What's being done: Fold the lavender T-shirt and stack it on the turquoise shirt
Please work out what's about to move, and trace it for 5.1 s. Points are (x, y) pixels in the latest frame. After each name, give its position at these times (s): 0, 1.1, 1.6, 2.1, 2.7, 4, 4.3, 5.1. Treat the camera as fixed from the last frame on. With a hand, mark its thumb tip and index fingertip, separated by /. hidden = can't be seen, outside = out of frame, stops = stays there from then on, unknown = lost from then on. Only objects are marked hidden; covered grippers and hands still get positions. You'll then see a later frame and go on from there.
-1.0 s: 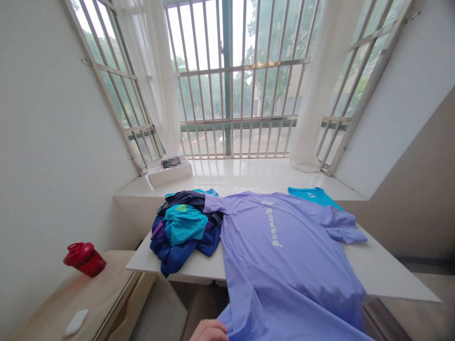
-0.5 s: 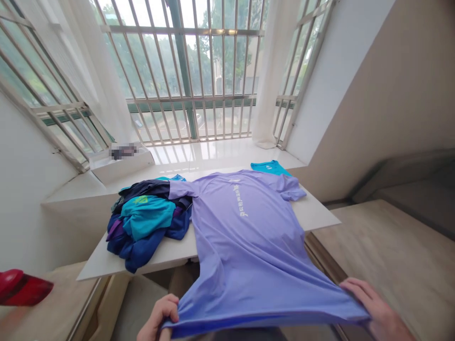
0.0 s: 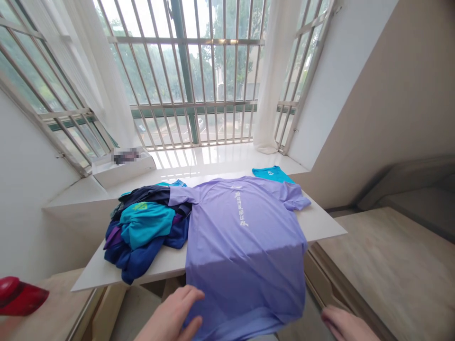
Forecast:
lavender T-shirt: (246, 242) (244, 226) (244, 216) (237, 209) (240, 223) (237, 219) stops
left hand: (199, 322)/(206, 306) (260, 190)/(255, 182) (257, 186)/(253, 179) unknown
right hand: (327, 318)/(320, 324) (301, 196)/(309, 205) (301, 187)/(305, 188) (262, 202)/(260, 194) (307, 249)/(311, 251) (298, 231)/(296, 234) (299, 244)/(295, 250) (287, 249)/(288, 252)

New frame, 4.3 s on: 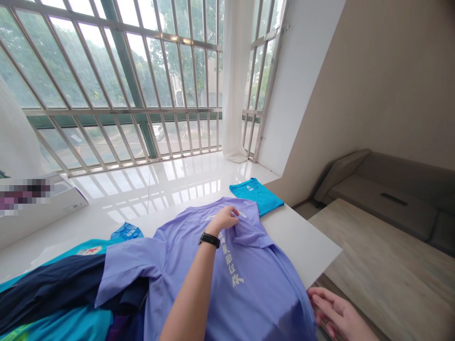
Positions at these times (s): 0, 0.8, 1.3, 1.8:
left hand: (236, 223)/(240, 218) (244, 222)/(249, 222) (238, 232)/(241, 227) (237, 212)/(235, 210)
right hand: (310, 293)/(304, 296) (306, 316)/(302, 312) (311, 311)/(314, 312) (302, 325)/(291, 314)

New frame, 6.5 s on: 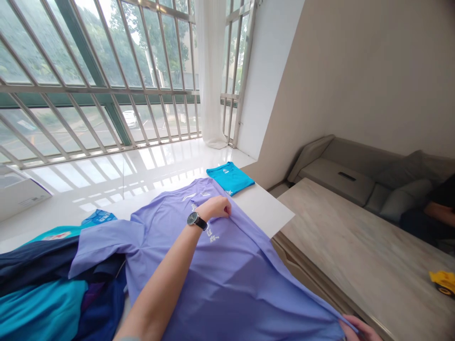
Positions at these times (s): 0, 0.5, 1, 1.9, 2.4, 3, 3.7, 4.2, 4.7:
lavender T-shirt: (212, 260) (210, 260) (199, 251) (206, 241) (208, 242) (205, 243) (202, 242) (201, 239) (199, 246)
left hand: (225, 214)/(229, 215) (225, 211)/(229, 213) (204, 192)/(202, 194) (200, 191)/(201, 192) (199, 190)/(199, 192) (196, 191)/(197, 190) (195, 193)/(197, 188) (189, 189)/(188, 181) (121, 244)/(130, 227)

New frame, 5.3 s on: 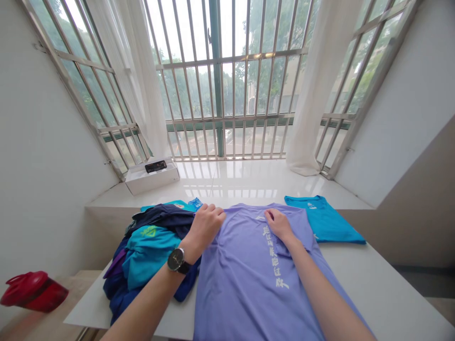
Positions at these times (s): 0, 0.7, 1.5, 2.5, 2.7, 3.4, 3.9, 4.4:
lavender T-shirt: (262, 278) (268, 281) (272, 272) (274, 278) (274, 279) (274, 276) (260, 267) (260, 267)
left hand: (222, 221)/(224, 225) (226, 243)/(234, 239) (245, 216)/(250, 209) (233, 211)/(231, 211) (229, 215)/(227, 216) (247, 215)/(245, 206) (242, 219)/(240, 208) (248, 221)/(245, 209)
right hand: (267, 212)/(265, 215) (253, 228)/(248, 227) (253, 218)/(255, 219) (261, 222)/(261, 220) (260, 224)/(261, 223) (272, 217)/(270, 213) (255, 212)/(262, 204) (253, 206)/(251, 204)

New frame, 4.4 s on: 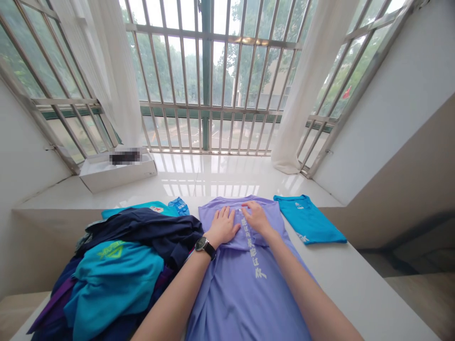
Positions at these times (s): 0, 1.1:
left hand: (239, 224)/(235, 210) (226, 229)/(227, 222)

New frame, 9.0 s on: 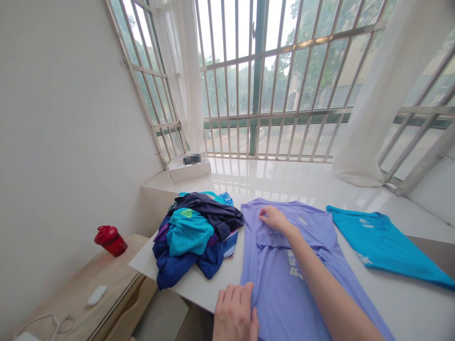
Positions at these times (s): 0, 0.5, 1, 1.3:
left hand: (249, 310)/(252, 288) (253, 300)/(254, 287) (260, 265)/(258, 260) (261, 248)/(256, 246)
right hand: (261, 217)/(260, 217) (262, 213)/(259, 206) (259, 209)/(259, 209) (263, 213)/(266, 212)

